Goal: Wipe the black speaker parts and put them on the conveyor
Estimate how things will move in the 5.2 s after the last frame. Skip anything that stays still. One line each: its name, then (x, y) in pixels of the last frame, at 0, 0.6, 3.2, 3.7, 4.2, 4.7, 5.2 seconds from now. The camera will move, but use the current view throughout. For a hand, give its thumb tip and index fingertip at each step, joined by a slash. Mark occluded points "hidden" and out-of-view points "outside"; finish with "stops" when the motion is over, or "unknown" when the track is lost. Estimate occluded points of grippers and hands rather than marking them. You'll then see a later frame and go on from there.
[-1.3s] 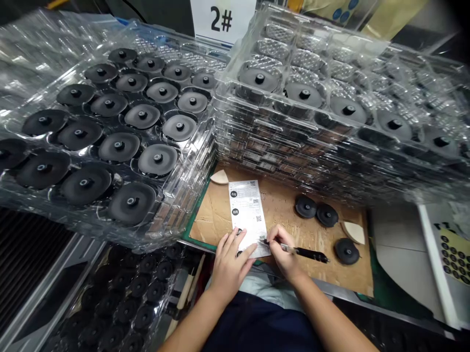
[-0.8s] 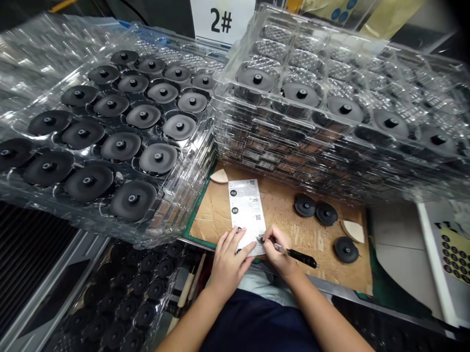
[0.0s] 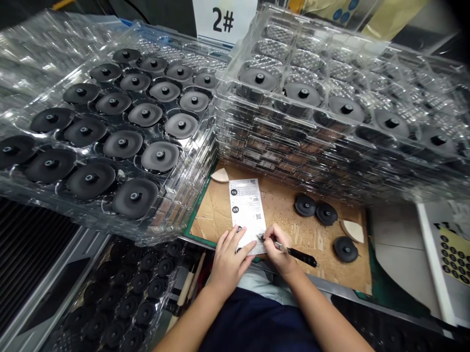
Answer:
black pen: (291, 251) (293, 240) (293, 228) (293, 228) (261, 211) (257, 200) (254, 190)
white paper label sheet: (247, 214) (248, 215) outside stops
cream wedge sponge: (220, 175) (220, 175) (220, 175) (220, 175) (220, 175) (217, 175) (212, 185)
black speaker part: hidden hidden outside (275, 298) (226, 262) (214, 259) (221, 258)
left hand: (251, 253)/(256, 243) (251, 254)/(253, 244) (339, 310)/(349, 300) (260, 285)/(281, 274) (203, 260)/(221, 237) (192, 264)/(208, 238) (203, 260)/(215, 237)
right hand: (261, 234)/(267, 242) (288, 228)/(283, 220) outside (282, 279)/(281, 245) (266, 217)/(269, 221) (219, 183)/(223, 172) (210, 192)/(213, 179)

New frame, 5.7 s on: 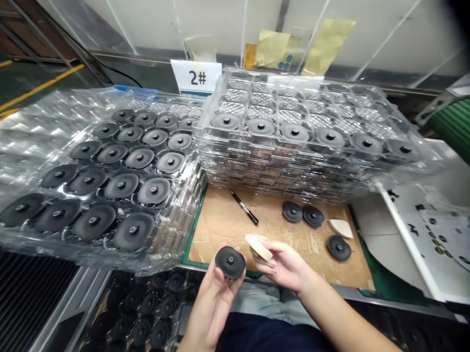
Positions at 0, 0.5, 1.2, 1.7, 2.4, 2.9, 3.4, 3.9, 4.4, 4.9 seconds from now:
cream wedge sponge: (258, 246) (305, 258) (353, 306) (330, 283) (284, 245) stops
black speaker part: (230, 261) (281, 265) (327, 276) (338, 292) (317, 279) (338, 285) (364, 287) (396, 291) (383, 293) (395, 302)
left hand: (218, 266)/(223, 243) (280, 271)/(273, 249) (332, 291)/(311, 251) (346, 313)/(321, 261) (298, 267)/(318, 263) (319, 258)/(346, 285) (339, 258)/(355, 279) (351, 270)/(359, 279) (351, 273)/(351, 277) (339, 269)/(340, 272)
right hand: (258, 243)/(253, 246) (304, 262)/(294, 248) (360, 303)/(345, 296) (333, 277)/(321, 268) (358, 298)/(338, 250) (338, 308)/(350, 266) (355, 302)/(392, 279) (372, 296)/(425, 291) (375, 295)/(401, 294) (413, 309)/(372, 299)

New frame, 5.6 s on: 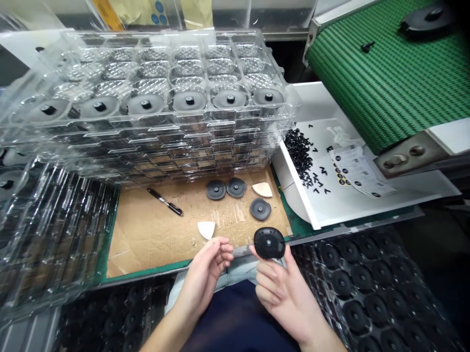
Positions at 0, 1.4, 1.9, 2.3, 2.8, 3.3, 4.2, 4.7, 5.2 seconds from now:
black speaker part: (260, 209) (244, 227) (201, 266) (208, 266) (251, 271) (323, 239) hidden hidden hidden
black speaker part: (430, 20) (430, 20) (430, 20) (430, 20) (430, 20) (430, 20) (430, 20) (398, 28) (327, 75)
right hand: (282, 244)/(255, 251) (233, 238)/(247, 215) (188, 307)/(211, 244) (210, 294)/(222, 235) (247, 301)/(253, 248) (312, 237)/(328, 228) (293, 248)/(287, 244) (389, 43)/outside (310, 95)/outside

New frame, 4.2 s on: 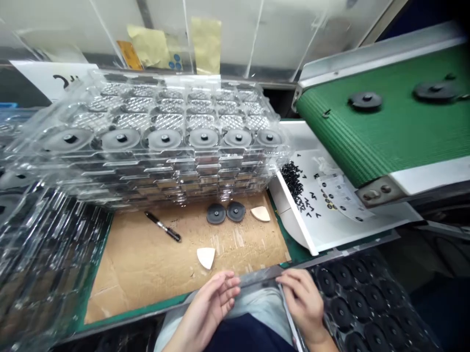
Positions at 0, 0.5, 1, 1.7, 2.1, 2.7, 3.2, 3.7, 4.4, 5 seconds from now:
black speaker part: (365, 101) (366, 96) (320, 124) (226, 263) (208, 317) (183, 304) (181, 304) (167, 322) (165, 331) (173, 346)
right hand: (297, 272)/(290, 269) (363, 109)/(365, 81) (312, 144)/(318, 79) (218, 289)/(229, 242) (206, 349)/(190, 286) (184, 325)/(182, 266) (160, 349)/(162, 285) outside/(139, 302) outside/(144, 308) outside/(165, 305)

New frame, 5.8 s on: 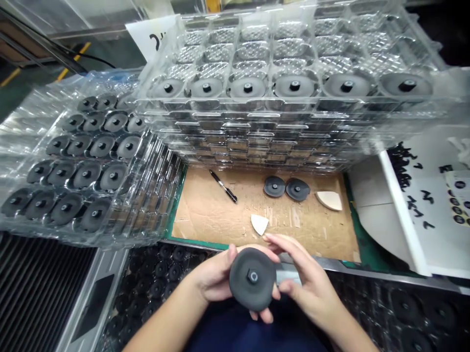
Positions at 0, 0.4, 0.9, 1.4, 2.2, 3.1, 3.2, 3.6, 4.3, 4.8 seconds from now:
cream wedge sponge: (259, 224) (257, 224) (251, 223) (206, 221) hidden (274, 233) (283, 225) (229, 245) (261, 218) (290, 241)
black speaker part: (253, 279) (231, 240) (225, 235) (232, 248) (253, 284) (248, 255) (246, 255) (231, 256) (230, 269) (243, 271)
left hand: (236, 242)/(276, 260) (215, 240)/(231, 228) (210, 238)/(224, 218) (220, 245)/(228, 228) (252, 259)/(267, 241) (230, 263)/(256, 231) (230, 262)/(253, 233) (235, 256)/(244, 227) (216, 275)/(242, 240) (222, 276)/(256, 239)
right hand: (279, 280)/(267, 236) (262, 226)/(259, 220) (249, 228)/(243, 224) (219, 244)/(204, 235) (245, 262)/(220, 271) (276, 237)/(272, 227) (284, 225)/(278, 217) (232, 261)/(216, 248) (265, 226)/(251, 220) (291, 255)/(274, 238)

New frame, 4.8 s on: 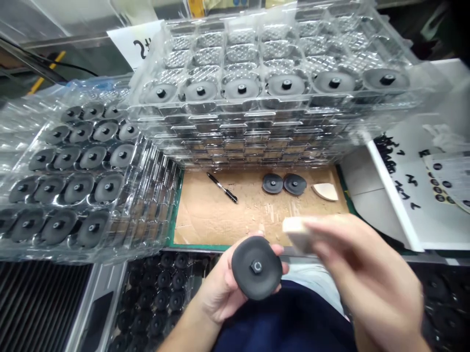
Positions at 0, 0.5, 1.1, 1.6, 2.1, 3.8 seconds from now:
cream wedge sponge: (297, 233) (262, 244) (261, 215) (262, 229) (241, 276) (265, 218)
black speaker part: (256, 268) (247, 262) (238, 255) (233, 248) (234, 255) (241, 250)
right hand: (300, 246)/(282, 231) (267, 264)/(242, 268) (262, 222)/(247, 220) (260, 234)/(249, 219) (250, 271)/(231, 269) (269, 223)/(256, 218)

